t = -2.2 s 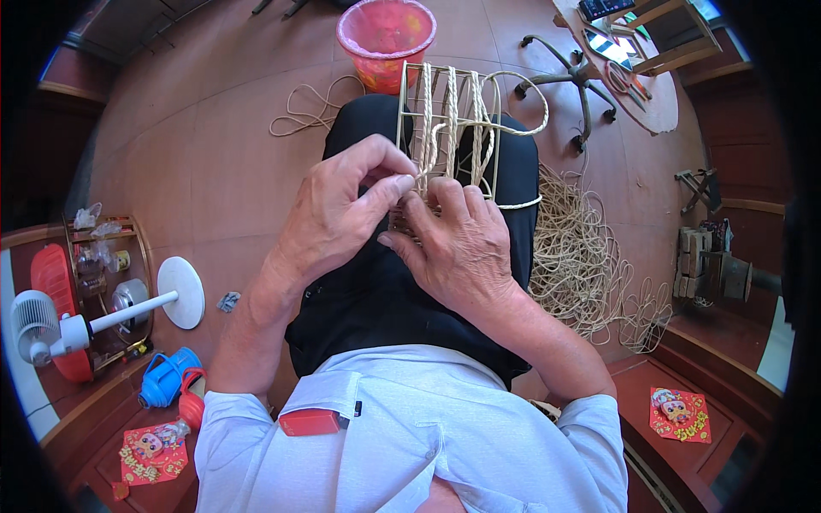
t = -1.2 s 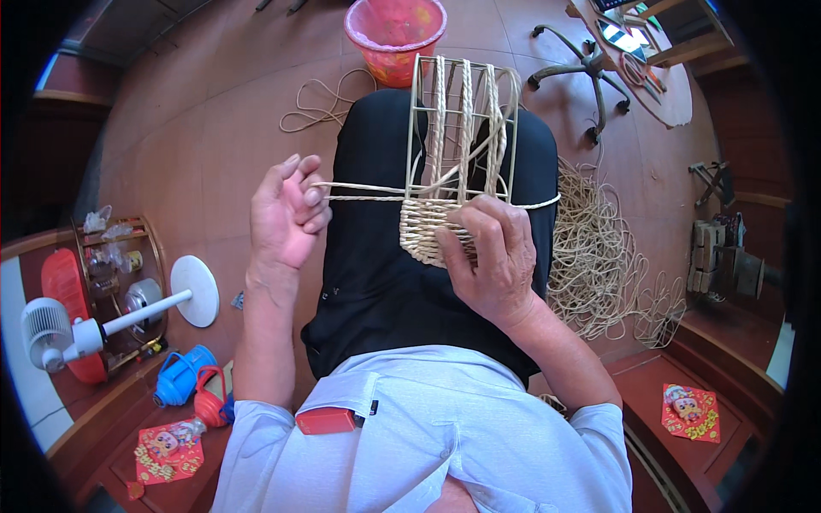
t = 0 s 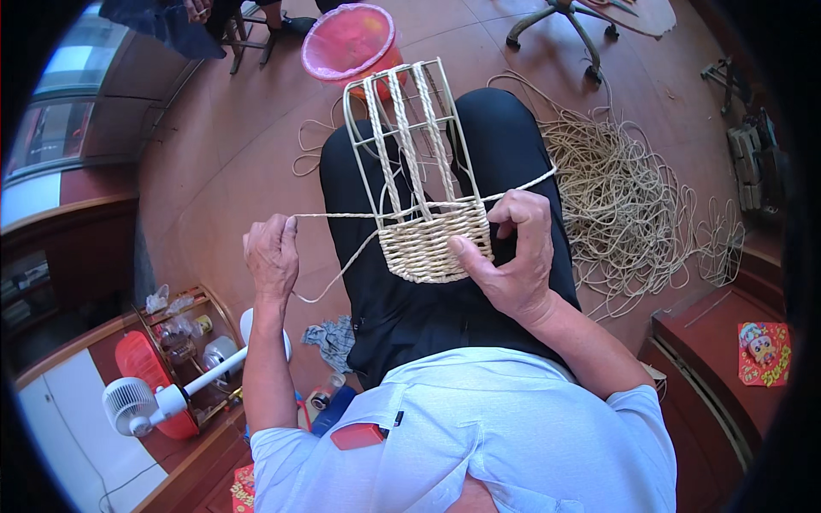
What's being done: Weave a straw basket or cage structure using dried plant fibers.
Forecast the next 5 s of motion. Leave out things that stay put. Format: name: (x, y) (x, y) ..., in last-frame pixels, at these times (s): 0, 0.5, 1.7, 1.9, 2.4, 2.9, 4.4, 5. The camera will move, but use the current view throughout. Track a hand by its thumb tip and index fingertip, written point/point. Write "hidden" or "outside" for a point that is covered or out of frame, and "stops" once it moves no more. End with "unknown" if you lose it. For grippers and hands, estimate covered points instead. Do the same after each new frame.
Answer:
long twisted straw weaving cord: (327, 215) (330, 201) (366, 224) (380, 225) (380, 223) (294, 251) (380, 222) (278, 247)
left hand: (295, 219)/(292, 226) (382, 229)/(380, 213) (337, 232)/(338, 205) (383, 229)/(385, 213) (361, 233)/(367, 222) (210, 247)/(206, 237) (379, 225)/(381, 216) (193, 270)/(192, 271)
right hand: (458, 238)/(493, 212) (477, 233)/(503, 204) (507, 210)/(501, 180) (507, 210)/(502, 181) (501, 214)/(500, 181) (492, 215)/(498, 178) (488, 217)/(500, 177) (478, 221)/(492, 178)

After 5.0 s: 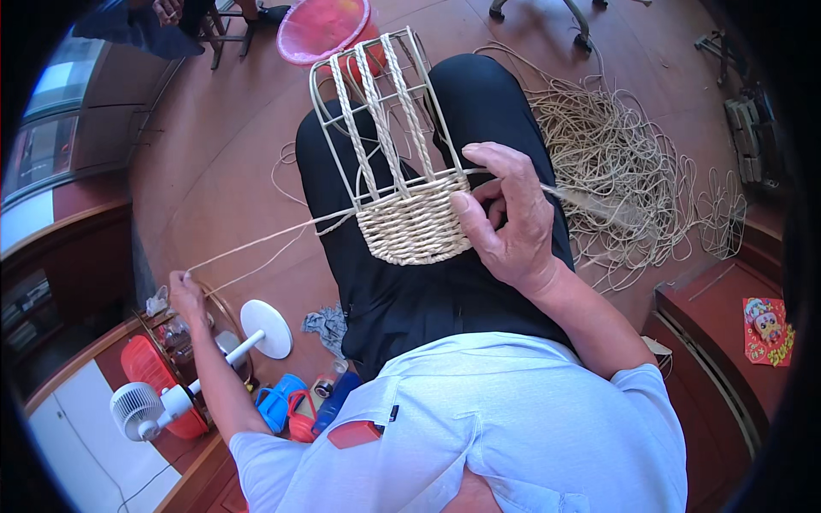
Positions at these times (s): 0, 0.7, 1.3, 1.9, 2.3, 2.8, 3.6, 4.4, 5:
partly woven wire-frame basket: (390, 151) (402, 150) (396, 154) (413, 149) (410, 149) (406, 149) (404, 149) (414, 144) (403, 149)
long twisted straw weaving cord: (269, 239) (362, 201) (293, 212) (366, 209) (353, 219) (348, 174) (341, 200) (347, 195) (336, 194)
left hand: (187, 271)/(186, 272) (359, 208)/(362, 196) (217, 231)/(217, 231) (361, 217)/(356, 202) (339, 231)/(331, 230) (295, 173)/(277, 171) (378, 231)/(379, 196) (375, 187)/(375, 145) (329, 193)/(338, 170)
right hand: (461, 195)/(472, 149) (473, 190)/(479, 148) (468, 193)/(477, 148) (476, 191)/(483, 153) (477, 188)/(480, 154) (402, 185)/(410, 178) (407, 198)/(412, 184) (412, 194)/(406, 185) (407, 213)/(408, 204)

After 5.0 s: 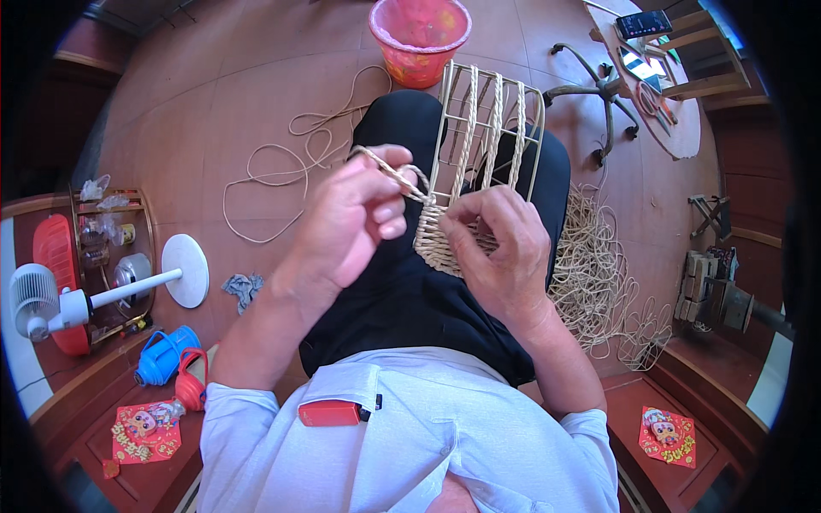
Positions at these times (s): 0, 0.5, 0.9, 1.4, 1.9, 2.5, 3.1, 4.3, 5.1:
long twisted straw weaving cord: (395, 173) (318, 112) (302, 160) (325, 156) (384, 169) (382, 170) (320, 190) (316, 170) (414, 167)
left hand: (394, 168)/(406, 153) (204, 65)/(236, 34) (186, 109)/(199, 109) (172, 180)/(166, 178) (345, 188)/(346, 189) (391, 214)/(398, 193) (173, 188)/(171, 190) (90, 292)/(91, 290) (437, 188)/(446, 172)
right hand: (452, 224)/(460, 216) (409, 218)/(414, 184) (407, 204)/(428, 205) (430, 195)/(445, 192) (451, 190)/(463, 191) (445, 189)/(459, 185) (444, 190)/(458, 189) (453, 190)/(468, 191) (471, 175)/(483, 173)

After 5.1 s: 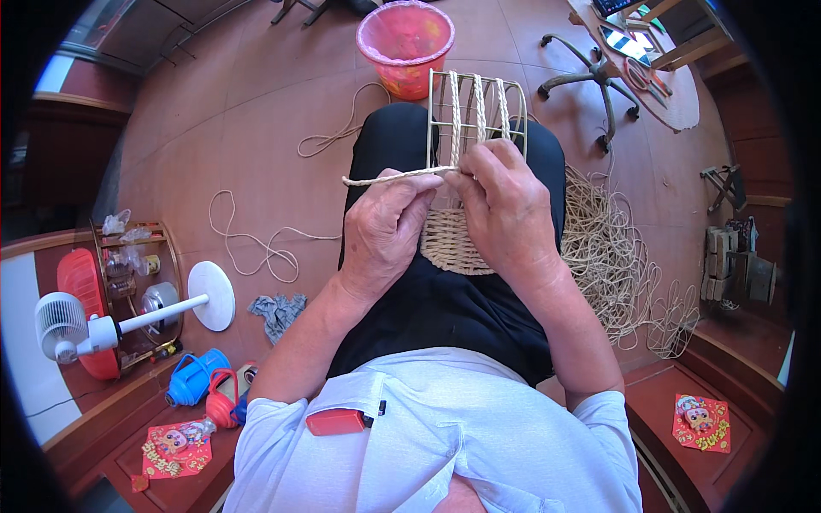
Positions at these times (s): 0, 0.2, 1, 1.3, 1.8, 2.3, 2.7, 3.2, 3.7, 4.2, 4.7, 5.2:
long twisted straw weaving cord: (404, 176) (406, 172) (420, 161) (420, 162) (430, 171) (516, 184) (553, 156) (553, 129) (558, 130) (503, 159) (516, 175) (564, 191)
left hand: (430, 193)/(436, 176) (428, 204)/(437, 187) (432, 201)/(442, 198) (430, 218)/(433, 206) (428, 224)/(437, 210) (455, 224)/(474, 214) (485, 206)/(478, 206) (482, 204)/(477, 200) (483, 213)/(478, 205) (481, 215)/(478, 207) (474, 224)/(477, 215) (507, 214)/(504, 208)
right hand: (458, 176)/(470, 172) (451, 170)/(461, 163) (467, 198)/(469, 161) (469, 215)/(480, 206) (478, 218)/(505, 212) (573, 203)/(585, 201) (631, 186)/(644, 169) (503, 183)/(504, 143) (505, 192)/(492, 135) (520, 205)/(524, 194) (522, 219)/(533, 222) (629, 214)/(639, 210)

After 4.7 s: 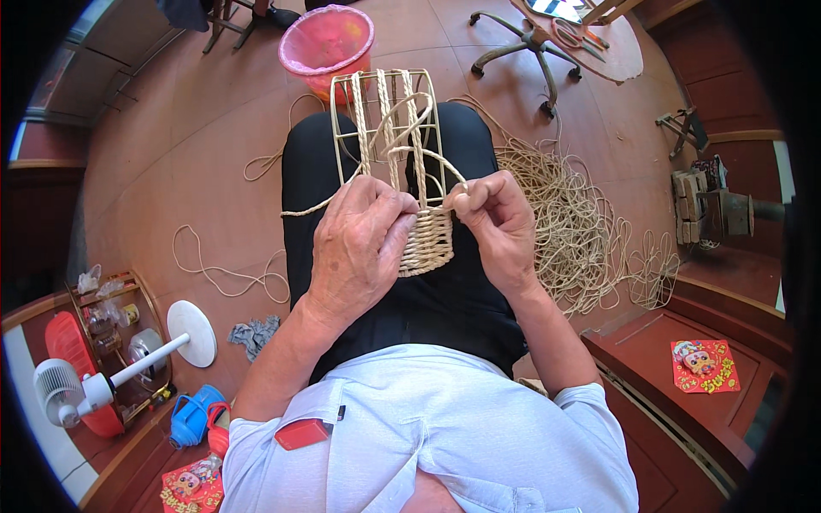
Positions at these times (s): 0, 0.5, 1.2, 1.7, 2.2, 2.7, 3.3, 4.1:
long twisted straw weaving cord: (441, 160) (505, 165) (457, 184) (568, 209) (446, 188) (576, 221) (456, 190) (478, 189)
left hand: (406, 219)/(406, 209) (438, 202)/(434, 196) (436, 201)/(427, 199) (443, 199)/(434, 198) (439, 201)/(429, 198) stops
right hand: (455, 203)/(468, 205) (579, 175)/(589, 169) (486, 187)/(482, 168) (683, 241)/(686, 242) (457, 189)/(456, 185) (694, 280)/(692, 290) (478, 204)/(477, 190) (473, 200)/(459, 203)

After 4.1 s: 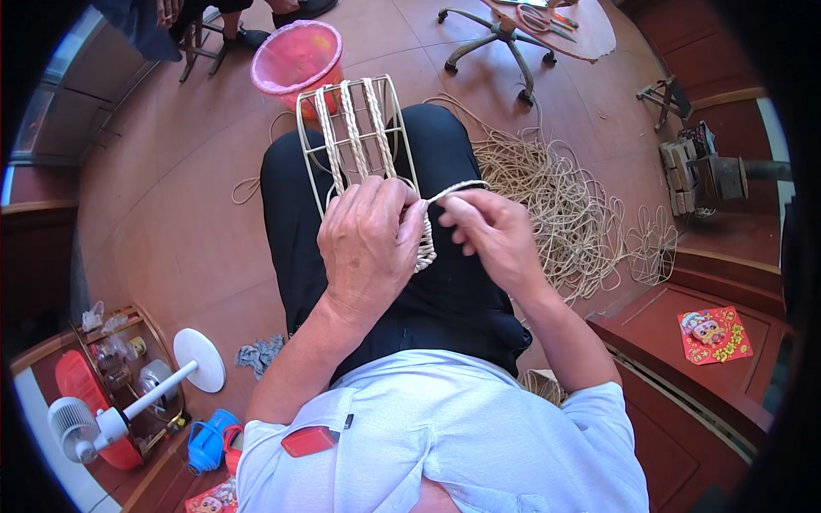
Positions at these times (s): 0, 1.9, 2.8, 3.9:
long twisted straw weaving cord: (457, 187) (433, 145) (434, 145) (438, 153)
left hand: (419, 206)/(404, 209) (393, 209)/(422, 154) (395, 217)/(393, 209) (409, 218)/(425, 195)
right hand: (452, 200)/(440, 204) (409, 206)/(411, 193) stops

